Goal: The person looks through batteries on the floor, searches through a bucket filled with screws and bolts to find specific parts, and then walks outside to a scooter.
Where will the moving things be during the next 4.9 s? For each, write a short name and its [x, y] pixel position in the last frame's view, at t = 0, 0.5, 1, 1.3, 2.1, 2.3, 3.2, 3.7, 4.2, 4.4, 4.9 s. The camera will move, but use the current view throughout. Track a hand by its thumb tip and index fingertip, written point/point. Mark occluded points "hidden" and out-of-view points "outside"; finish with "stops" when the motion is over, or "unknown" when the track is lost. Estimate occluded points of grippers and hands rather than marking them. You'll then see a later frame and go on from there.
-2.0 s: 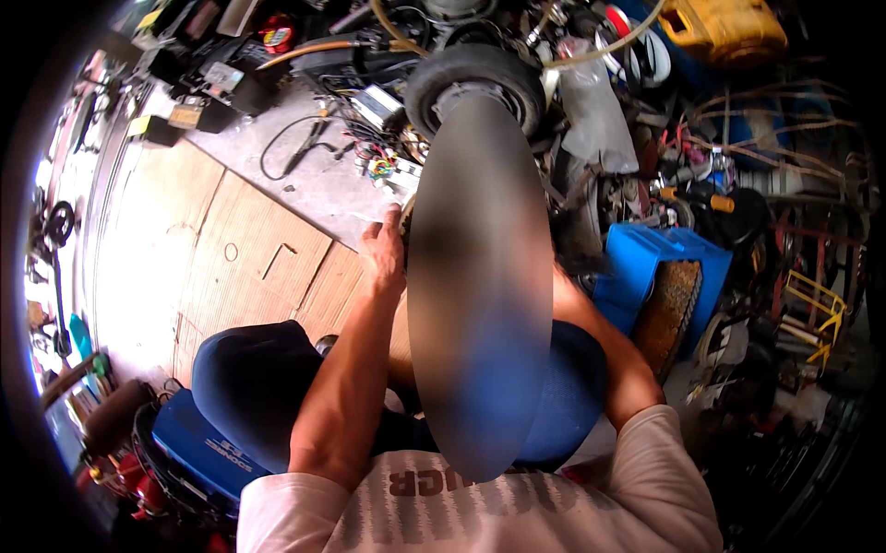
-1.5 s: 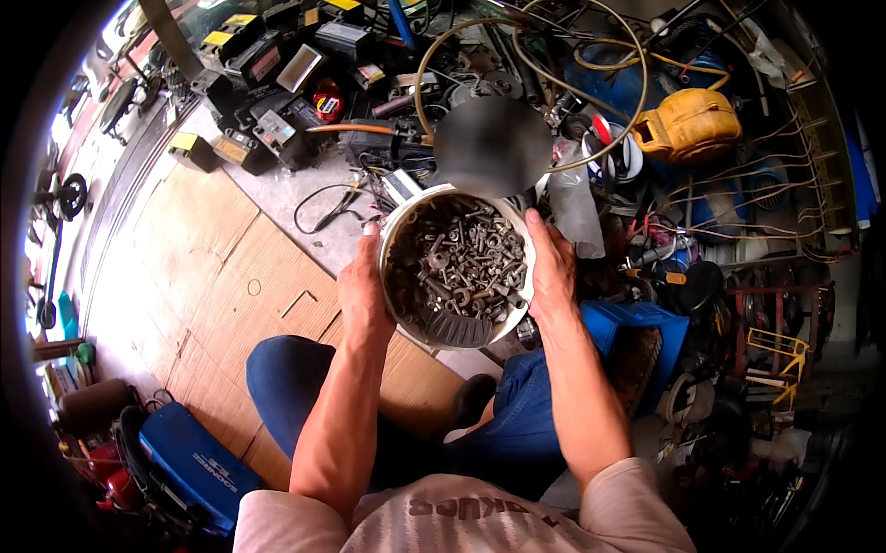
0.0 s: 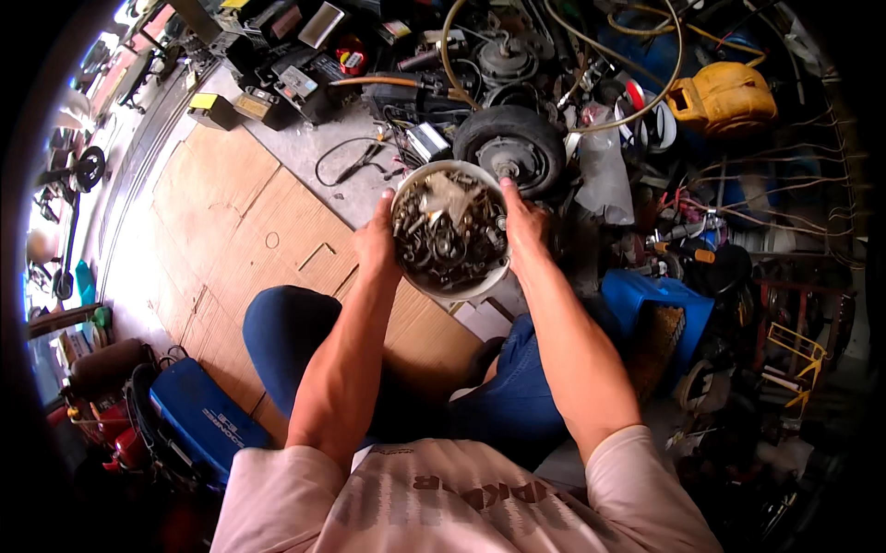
left hand: [385, 201]/[404, 221] [377, 199]/[397, 212] [381, 205]/[403, 207] [378, 206]/[400, 208] [366, 208]/[386, 209] [366, 209]/[384, 211] [366, 216]/[385, 222] [366, 217]/[383, 220] [366, 216]/[385, 221] [364, 214]/[385, 218] [358, 218]/[378, 224]
right hand: [510, 190]/[506, 208] [510, 184]/[502, 197] [513, 185]/[508, 207] [512, 183]/[505, 203] [520, 180]/[507, 184] [521, 179]/[506, 185] [508, 185]/[493, 190] [511, 183]/[495, 185] [511, 183]/[494, 186] [512, 184]/[493, 185] [502, 189]/[482, 192]

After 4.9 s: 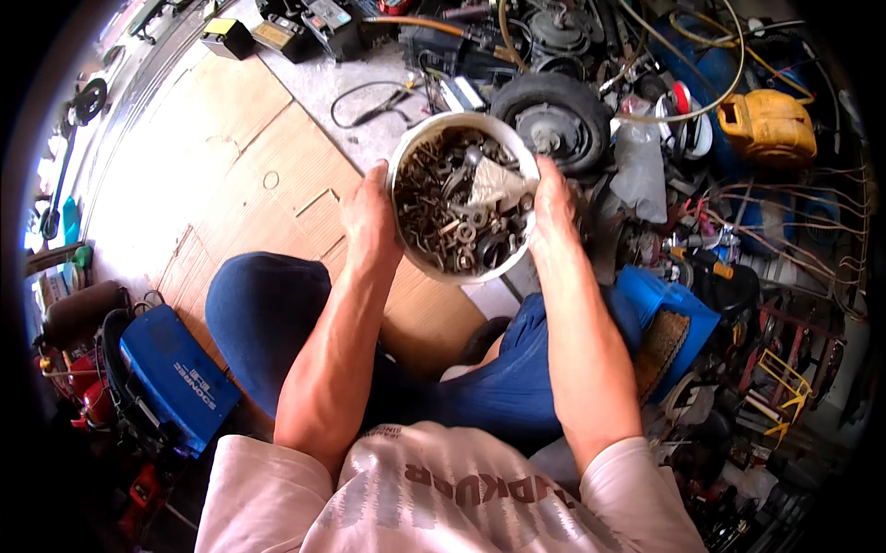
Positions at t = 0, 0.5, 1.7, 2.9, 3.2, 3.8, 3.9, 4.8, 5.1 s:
white bucket of screws and bolts: [464, 198] [475, 199] [477, 193] [480, 186] [486, 191] [493, 212] [480, 203] [483, 203] [490, 202]
left hand: [378, 156]/[399, 167] [387, 159]/[403, 167] [383, 160]/[402, 165] [379, 161]/[398, 173] [382, 166]/[407, 173] [405, 164]/[418, 184] [400, 166]/[418, 187] [401, 154]/[420, 170] [404, 158]/[420, 171]
right hand: [542, 153]/[517, 153] [559, 153]/[536, 152] [566, 150]/[545, 148] [583, 156]/[560, 146] [585, 159]/[563, 152] [574, 166]/[554, 165] [561, 165]/[550, 180] [564, 166]/[548, 176] [574, 169]/[555, 171]

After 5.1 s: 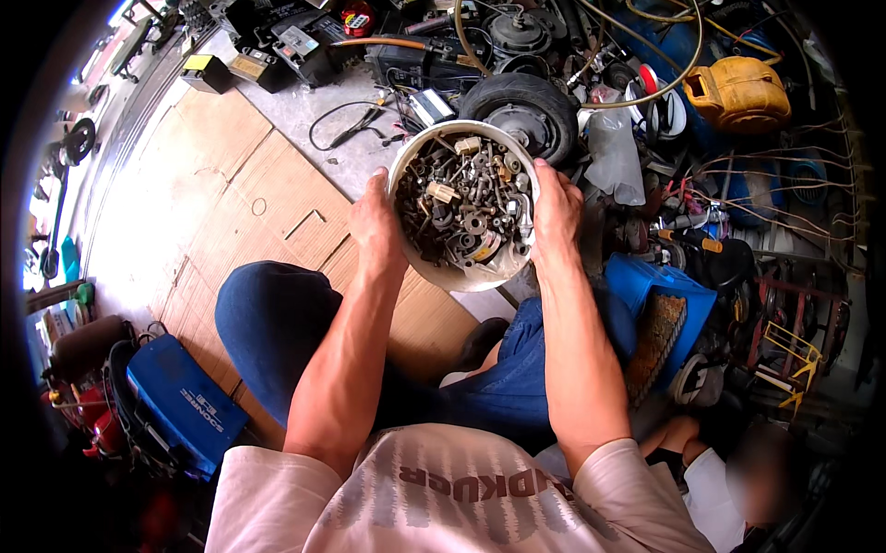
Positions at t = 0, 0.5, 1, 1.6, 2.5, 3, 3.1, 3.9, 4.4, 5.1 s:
white bucket of screws and bolts: [464, 205] [466, 235] [497, 232] stops
L-shaped hex key: [303, 221] [303, 221] [303, 221] [303, 221] [303, 221] [303, 221] [303, 221] [308, 206] [309, 216] [362, 177]
small dark bolt: hidden hidden hidden hidden hidden [610, 196] [608, 194] [583, 186] [574, 182] [514, 153]
left hand: [379, 172]/[397, 184] [406, 198]/[404, 214] [445, 197]/[438, 212] [455, 198]/[442, 218] [221, 39]/[247, 16] [316, 234]/[308, 215] [321, 233]/[312, 212] [314, 213]/[313, 206] [288, 201]/[292, 199] [346, 153]/[354, 160]
right hand: [542, 163]/[525, 168] [521, 207]/[520, 227] [545, 216]/[548, 231] [510, 224]/[508, 217] [544, 193]/[547, 196] [625, 189]/[622, 185] [620, 188]/[618, 185] [593, 182]/[590, 180] [586, 181]/[583, 178] [530, 164]/[521, 157]

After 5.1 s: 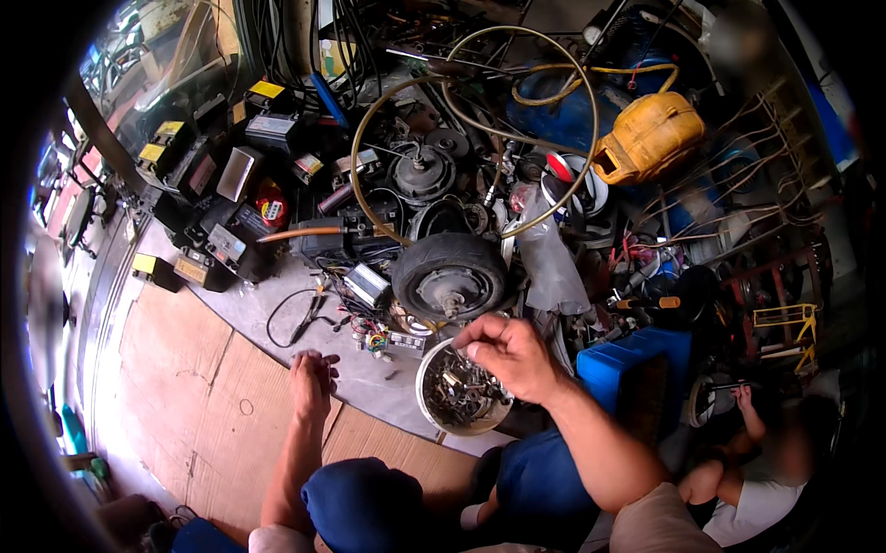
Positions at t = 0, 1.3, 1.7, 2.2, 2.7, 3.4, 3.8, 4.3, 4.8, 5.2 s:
L-shaped hex key: [330, 376] [185, 18] hidden hidden hidden hidden hidden hidden hidden hidden
small dark bolt: [453, 344] [211, 71] hidden hidden hidden hidden hidden hidden hidden hidden
left hand: [308, 352]/[317, 357] [169, 81]/[197, 90] [134, 299]/[151, 334] [187, 534]/[193, 552] unknown
right hand: [470, 350]/[460, 345] [208, 70]/[213, 65] [461, 85]/[466, 83] [506, 56]/[514, 54] [400, 112]/[409, 120] [80, 204]/[80, 210] unknown

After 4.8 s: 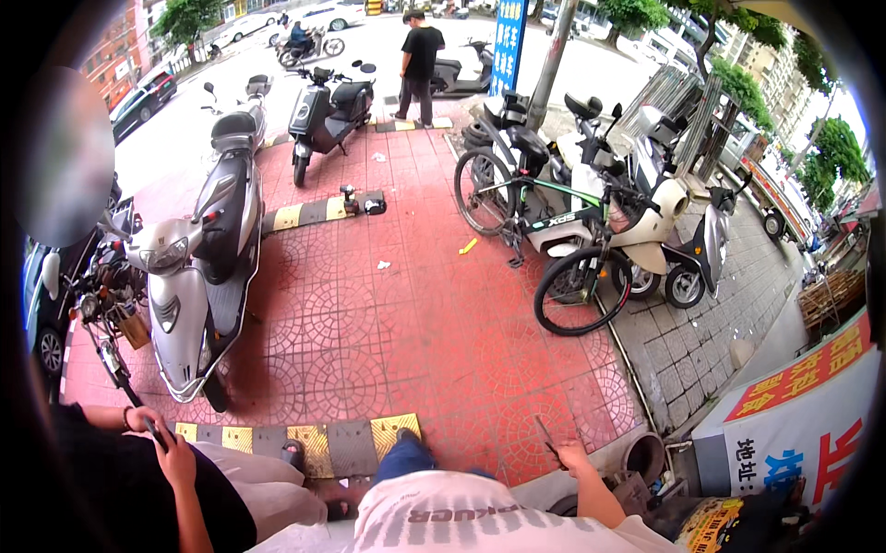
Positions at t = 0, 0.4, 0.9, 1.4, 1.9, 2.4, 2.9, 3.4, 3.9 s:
L-shaped hex key: hidden hidden hidden [362, 105] [361, 94] [361, 85] [366, 102] [358, 83] [351, 66]
T-handle socket wrench: [550, 441] [500, 264] [458, 143] [451, 103] [410, 81] [384, 79] [350, 86] [344, 91] [345, 59]
left hand: [286, 472]/[291, 479] [300, 237]/[302, 242] [334, 263]/[339, 268] [363, 104]/[364, 107] [375, 149]/[379, 152] [360, 84]/[361, 85] [360, 103]/[361, 104] [355, 82]/[354, 85] [347, 67]/[345, 68]
right hand: [554, 446]/[551, 452] [534, 397]/[529, 402] [464, 145]/[461, 145] [454, 109]/[454, 112] [419, 85]/[420, 87] [394, 81]/[394, 82] [355, 88]/[356, 89] [348, 92]/[349, 92] [346, 65]/[344, 66]

